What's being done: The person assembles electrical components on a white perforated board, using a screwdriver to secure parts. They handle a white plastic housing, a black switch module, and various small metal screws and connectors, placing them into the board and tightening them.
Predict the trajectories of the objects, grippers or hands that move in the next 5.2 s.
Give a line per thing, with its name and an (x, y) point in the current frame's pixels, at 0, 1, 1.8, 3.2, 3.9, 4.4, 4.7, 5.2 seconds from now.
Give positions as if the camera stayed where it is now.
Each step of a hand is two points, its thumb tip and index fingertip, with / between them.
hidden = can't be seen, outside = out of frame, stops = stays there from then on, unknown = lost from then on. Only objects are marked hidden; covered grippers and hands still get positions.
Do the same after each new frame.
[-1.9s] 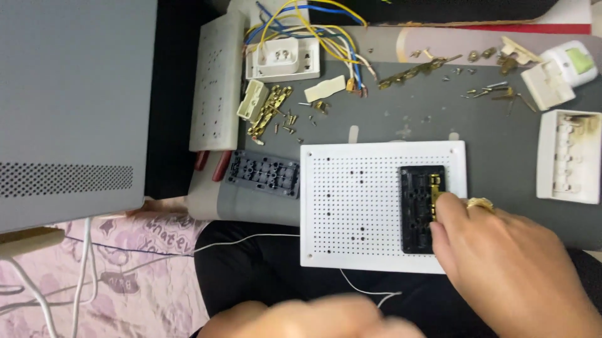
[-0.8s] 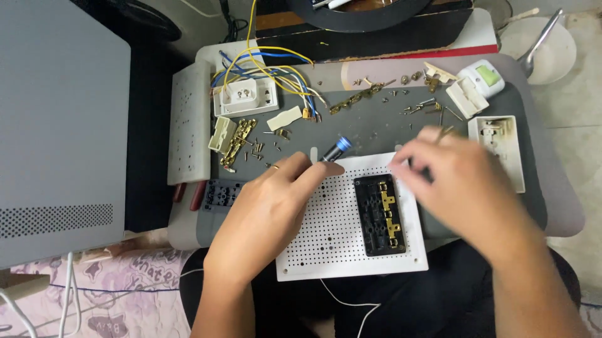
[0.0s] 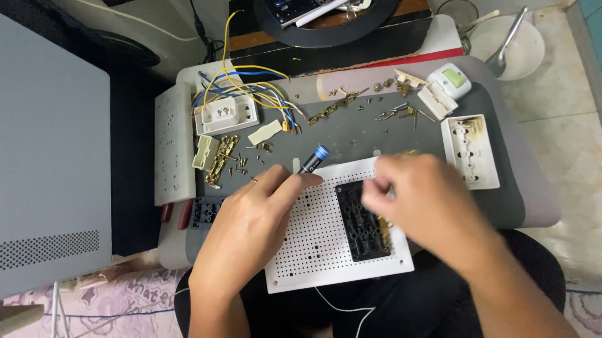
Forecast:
blue-capped screwdriver: (311, 164) (316, 167) hidden hidden (337, 181) stops
brass contact strip: (385, 228) (411, 131) stops
left hand: (271, 206)/(313, 181) (331, 184)/(306, 152) (348, 197)/(356, 178) (345, 197)/(347, 182) (332, 186)/(332, 166) (344, 191)/(327, 170) (342, 190)/(328, 177) (332, 190)/(328, 174)
right hand: (375, 183)/(393, 197) (357, 195)/(348, 185) (361, 192)/(360, 191) (331, 199)/(364, 192) (372, 175)/(354, 174) (365, 174)/(350, 176) (364, 175)/(350, 177) (361, 180)/(362, 185)

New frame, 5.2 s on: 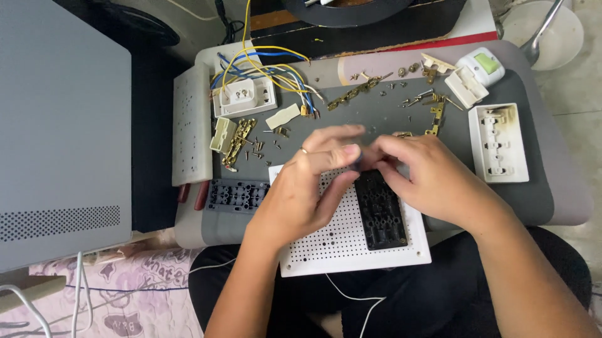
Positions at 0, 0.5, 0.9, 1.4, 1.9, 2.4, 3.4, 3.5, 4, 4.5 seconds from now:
blue-capped screwdriver: (356, 163) (349, 165) (358, 161) (339, 159) (315, 155) (372, 199) (439, 239) (442, 253) (436, 252) (435, 250)
left hand: (352, 173)/(350, 155) (363, 176)/(343, 151) (354, 172)/(348, 148) (350, 170)/(327, 147) (327, 163)/(285, 150) (383, 225)/(378, 186) (423, 261)/(461, 251) (421, 275)/(465, 264) (423, 275)/(457, 266) (426, 272)/(466, 260)
right hand: (380, 166)/(381, 171) (379, 167)/(365, 167) (375, 168)/(368, 168) (356, 187)/(358, 174) (362, 171)/(361, 170) (387, 138)/(382, 125) (368, 181)/(366, 174) stops

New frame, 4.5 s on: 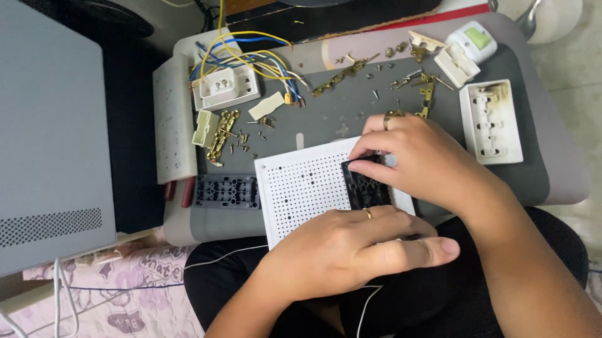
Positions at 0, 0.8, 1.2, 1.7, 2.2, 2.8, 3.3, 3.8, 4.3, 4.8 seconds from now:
blue-capped screwdriver: (419, 238) (426, 247) (423, 246) (420, 241) (408, 236) (404, 231) (420, 243) (409, 237) (403, 235) hidden
left hand: (411, 261)/(450, 248) (419, 263)/(464, 262) (411, 255)/(463, 264) (405, 246)/(453, 254) (427, 277)/(447, 254) (408, 240)/(450, 246) (412, 252)/(460, 259) (408, 249)/(450, 255) (417, 248)/(442, 239) (402, 242)/(443, 243)

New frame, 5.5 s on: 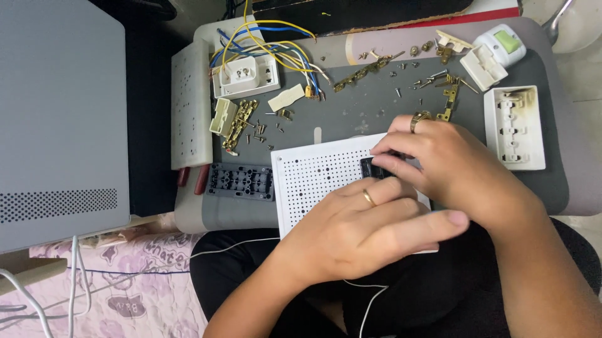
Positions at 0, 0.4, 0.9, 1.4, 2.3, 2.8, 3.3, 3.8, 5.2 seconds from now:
blue-capped screwdriver: hidden (337, 160) (364, 153) (361, 142) (326, 114) (170, 101) (178, 103) (213, 143) (267, 134)
wide black socket base: (379, 175) (379, 175) (379, 175) (379, 175) (378, 153) (515, 120) (492, 103) (503, 123) (503, 123)
narrow dark grey socket base: (241, 181) (241, 181) (241, 181) (241, 181) (241, 181) (241, 181) (241, 181) (237, 187) (344, 186)
left hand: (428, 229)/(453, 216) (340, 185)/(351, 146) (379, 255)/(375, 150) (378, 251)/(369, 151) (371, 217)/(342, 115) (201, 136)/(202, 100) (198, 130)/(205, 115) (228, 184)/(227, 159) (289, 179)/(279, 156)
right hand: (383, 161)/(380, 160) (413, 188)/(419, 186) (410, 243)/(429, 242) (429, 228)/(437, 227) (382, 168)/(381, 114) (540, 115)/(538, 85) (476, 99)/(496, 59) (398, 105)/(381, 102) (361, 205)/(338, 161)

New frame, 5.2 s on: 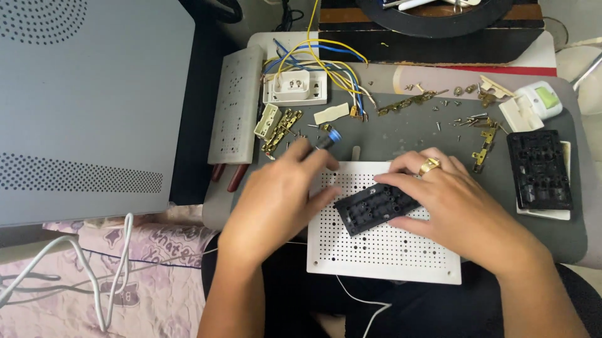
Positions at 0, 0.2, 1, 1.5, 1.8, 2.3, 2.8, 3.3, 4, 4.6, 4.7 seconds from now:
blue-capped screwdriver: (322, 146) (341, 162) (307, 168) (355, 165) (355, 172) (357, 154) (322, 161) (339, 156) (335, 170) (339, 205) (343, 195)
white perforated board: (384, 222) (384, 222) (382, 222) (389, 239) (385, 232) (390, 223) (397, 224) (395, 203) (396, 205) (393, 199) (393, 199)
narrow dark grey socket base: (378, 206) (387, 209) (412, 189) (418, 193) (422, 183) (426, 176) (433, 179) (435, 174) (398, 221) (399, 227) (399, 230)
left hand: (335, 191)/(330, 168) (358, 218)/(345, 185) (317, 187)/(295, 180) (357, 183)/(341, 176) (364, 198)/(344, 180) (362, 179)/(349, 166) (341, 190)/(311, 178) (342, 165)/(332, 171) (353, 182)/(342, 172) (361, 210)/(357, 207) (357, 199)/(355, 195)
right hand: (393, 227)/(377, 181) (403, 230)/(388, 190) (410, 214)/(406, 173) (412, 217)/(433, 175) (409, 203)/(444, 188) (411, 198)/(447, 168) (416, 200)/(450, 171) (426, 195)/(454, 174) (400, 247)/(392, 200) (426, 259)/(414, 210) (426, 255)/(416, 209)

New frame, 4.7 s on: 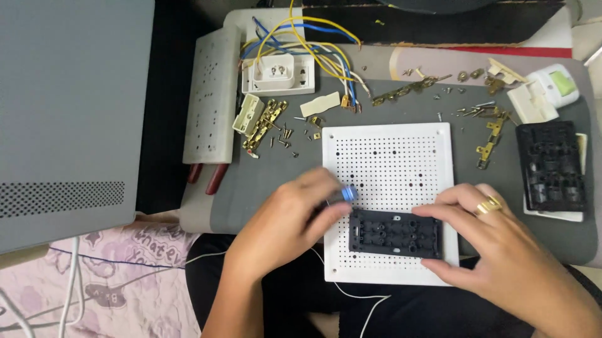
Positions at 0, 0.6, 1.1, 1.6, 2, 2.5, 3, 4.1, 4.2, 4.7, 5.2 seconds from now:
blue-capped screwdriver: (333, 199) (295, 183) stops
narrow dark grey socket base: (395, 234) (396, 238) (387, 241) (387, 243) (389, 243) (388, 248) stops
left hand: (348, 207)/(346, 201) (363, 248)/(361, 198) (356, 254)/(355, 209) (361, 259)/(357, 213) (361, 261)/(357, 215) (361, 267)/(358, 222) (359, 266)/(355, 222) (340, 260)/(346, 217) (341, 260)/(347, 217) (349, 262)/(349, 220) (354, 264)/(351, 223)
right hand: (424, 261)/(414, 212) (423, 265)/(413, 217) (416, 271)/(415, 223) (420, 273)/(415, 229) (431, 270)/(426, 224) (426, 277)/(422, 228) (423, 280)/(419, 229) (428, 274)/(422, 223) (429, 275)/(423, 223) (424, 279)/(418, 230) (423, 285)/(418, 233)

